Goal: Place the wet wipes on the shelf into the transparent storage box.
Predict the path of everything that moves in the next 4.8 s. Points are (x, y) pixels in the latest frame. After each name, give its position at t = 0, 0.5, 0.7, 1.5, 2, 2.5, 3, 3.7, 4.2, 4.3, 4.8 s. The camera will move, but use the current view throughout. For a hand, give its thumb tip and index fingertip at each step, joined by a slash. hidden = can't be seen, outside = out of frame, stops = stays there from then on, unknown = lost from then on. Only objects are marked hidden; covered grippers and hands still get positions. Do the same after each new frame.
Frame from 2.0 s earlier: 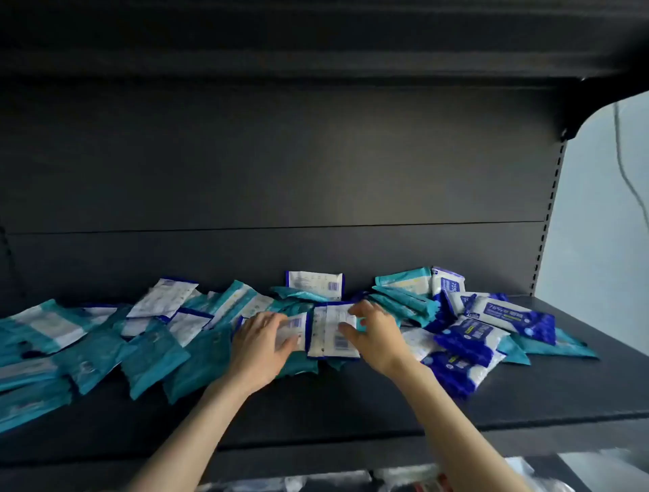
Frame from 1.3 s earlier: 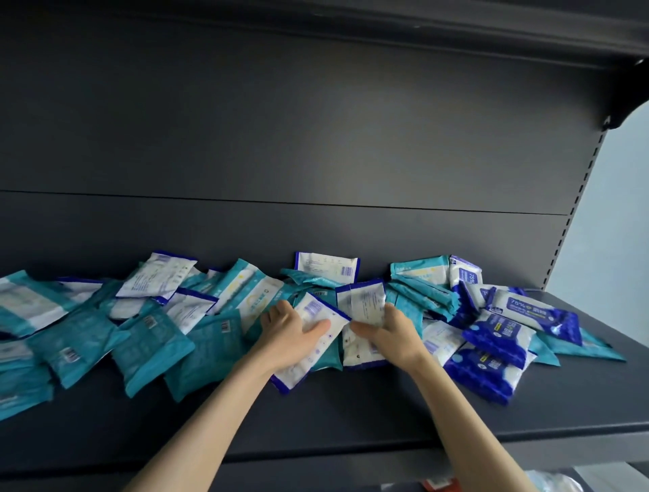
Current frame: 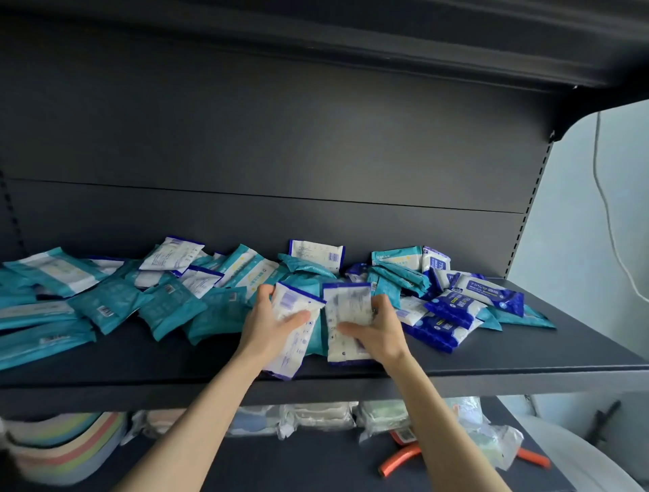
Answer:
white and teal wipe packs: (291, 330) outside outside outside outside outside stops
white and teal wipe packs: (348, 321) (253, 424) outside outside outside outside stops
bunch of teal wipe packs: (107, 303) (107, 303) (107, 303) (107, 303) (107, 303) (107, 303) (107, 303) (107, 303) (109, 298) (110, 299) (133, 314)
left hand: (310, 311)/(283, 292) (110, 454)/(85, 441) outside outside outside outside outside outside (16, 329)/(46, 308) (11, 332)/(43, 312) (49, 360)/(57, 309)
right hand: (333, 326)/(357, 307) (232, 435)/(249, 400) outside outside outside outside outside (60, 328)/(80, 320) (94, 303)/(139, 280) (97, 300)/(137, 277) (127, 312)/(167, 290)

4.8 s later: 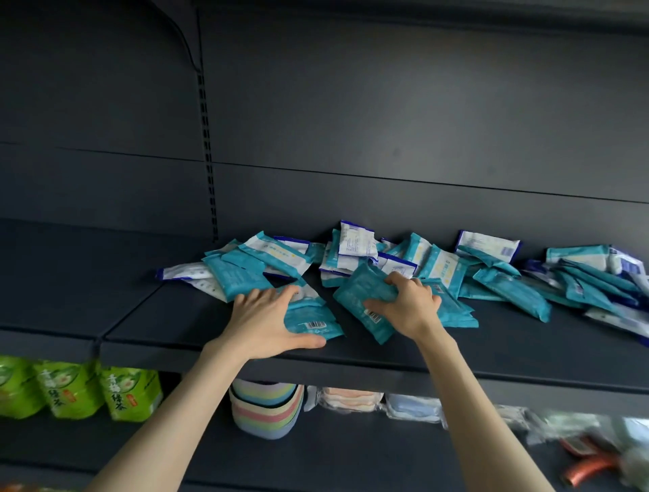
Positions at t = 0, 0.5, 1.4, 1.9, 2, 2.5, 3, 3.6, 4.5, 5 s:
bunch of teal wipe packs: (304, 317) (305, 323) (287, 360) outside outside outside outside outside stops
bunch of teal wipe packs: (369, 299) (375, 315) (356, 330) outside outside outside outside outside stops
left hand: (328, 338)/(301, 289) (301, 301)/(291, 295) (312, 377)/(275, 326) outside outside outside outside outside (204, 407)/(209, 400) (237, 262)/(207, 259)
right hand: (364, 297)/(385, 277) (369, 303)/(387, 296) (349, 332)/(367, 315) outside outside outside outside outside (299, 392)/(294, 377) (281, 263)/(287, 254)

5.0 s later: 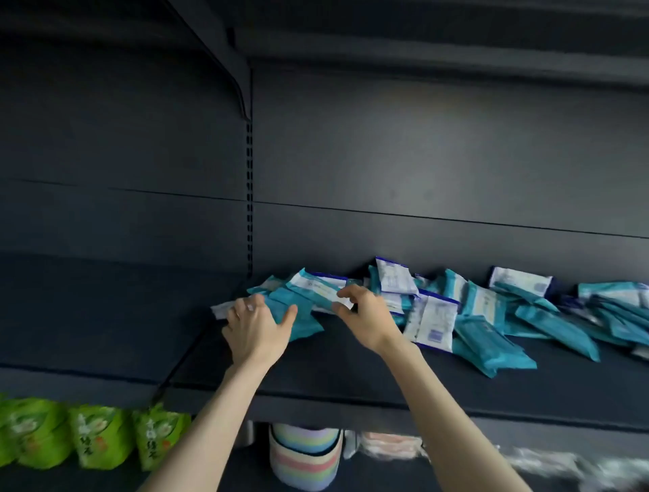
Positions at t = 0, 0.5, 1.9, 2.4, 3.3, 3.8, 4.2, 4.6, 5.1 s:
teal and white wipe packs: (289, 312) (282, 312) (237, 378) outside outside outside outside outside hidden
white-striped teal wipe packs: (319, 290) (326, 293) (327, 376) outside outside outside outside outside hidden
left hand: (292, 302)/(260, 298) (292, 302)/(260, 301) (240, 364)/(229, 346) outside outside outside outside outside (320, 474)/(321, 462)
right hand: (335, 302)/(338, 292) (307, 294)/(332, 290) (310, 367)/(310, 348) outside outside outside outside outside (422, 466)/(408, 444)

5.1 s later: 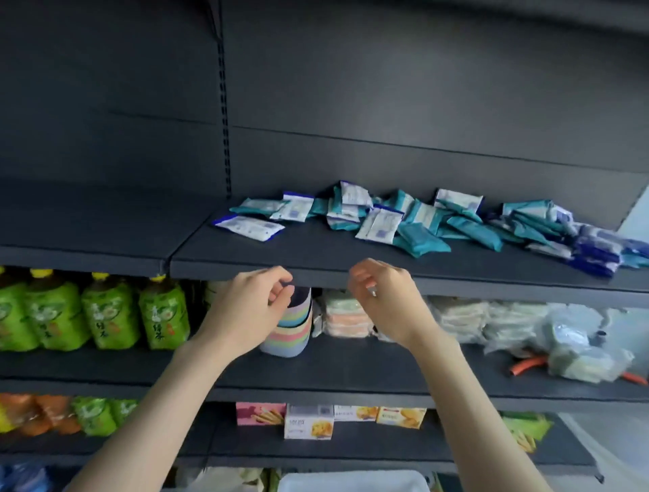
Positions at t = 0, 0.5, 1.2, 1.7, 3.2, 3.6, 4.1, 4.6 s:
bunch of white and blue wipe packs: (249, 227) (249, 227) (263, 228) (298, 212) (344, 202) (331, 178) (184, 346) outside
bunch of white and blue wipe packs: (294, 207) (294, 207) (299, 201) (350, 186) (377, 195) (379, 186) (247, 337) outside
left hand: (288, 285)/(289, 281) (278, 217)/(257, 214) (276, 227)/(226, 195) (304, 222)/(289, 183) (351, 200)/(346, 192) (339, 177)/(333, 163) (187, 328)/(184, 313) (113, 480)/(98, 485)
right hand: (354, 281)/(348, 273) (325, 209)/(325, 209) (298, 211)/(305, 206) (351, 182)/(354, 191) (378, 189)/(383, 188) (384, 181)/(385, 181) (253, 307)/(260, 316) (158, 477)/(173, 481)

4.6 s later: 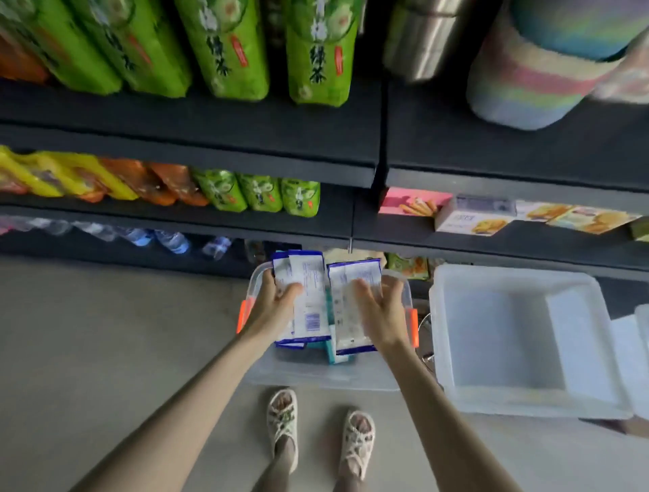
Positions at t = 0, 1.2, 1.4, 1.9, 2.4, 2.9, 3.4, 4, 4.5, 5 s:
bunch of white and blue wipe packs: (301, 297) (309, 347) stops
bunch of white and blue wipe packs: (356, 306) (344, 352) stops
left hand: (306, 278)/(291, 282) (319, 312)/(318, 304) (426, 292)/(427, 273) unknown
right hand: (355, 279)/(371, 283) (365, 312)/(366, 304) (487, 298)/(484, 287) unknown

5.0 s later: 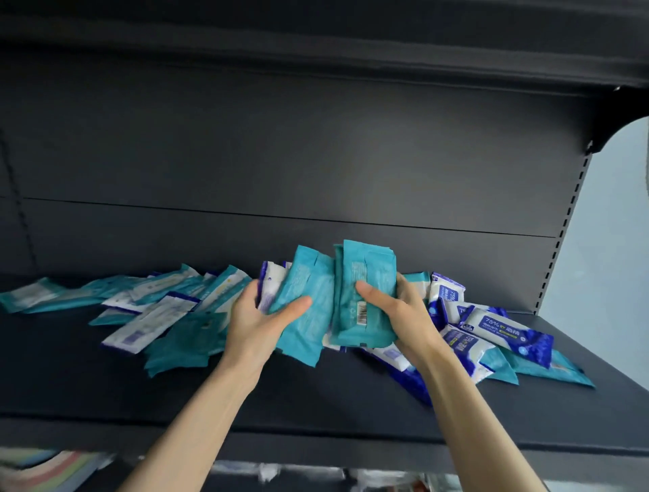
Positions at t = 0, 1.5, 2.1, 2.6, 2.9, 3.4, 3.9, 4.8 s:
teal and white wipe packs: (299, 302) outside outside outside outside hidden hidden hidden
bunch of teal wipe packs: (365, 294) outside outside outside outside hidden hidden hidden
white and blue wipe packs: (390, 356) (390, 356) (390, 356) (390, 356) (390, 356) (390, 356) (390, 356) (402, 347)
dark blue wipe packs: (463, 348) (463, 348) (463, 348) (463, 348) (463, 348) (463, 348) (463, 348) (447, 346)
left hand: (311, 302)/(295, 283) outside outside outside outside outside outside (409, 342)/(381, 338)
right hand: (355, 285)/(359, 273) outside outside outside outside outside outside (439, 338)/(449, 331)

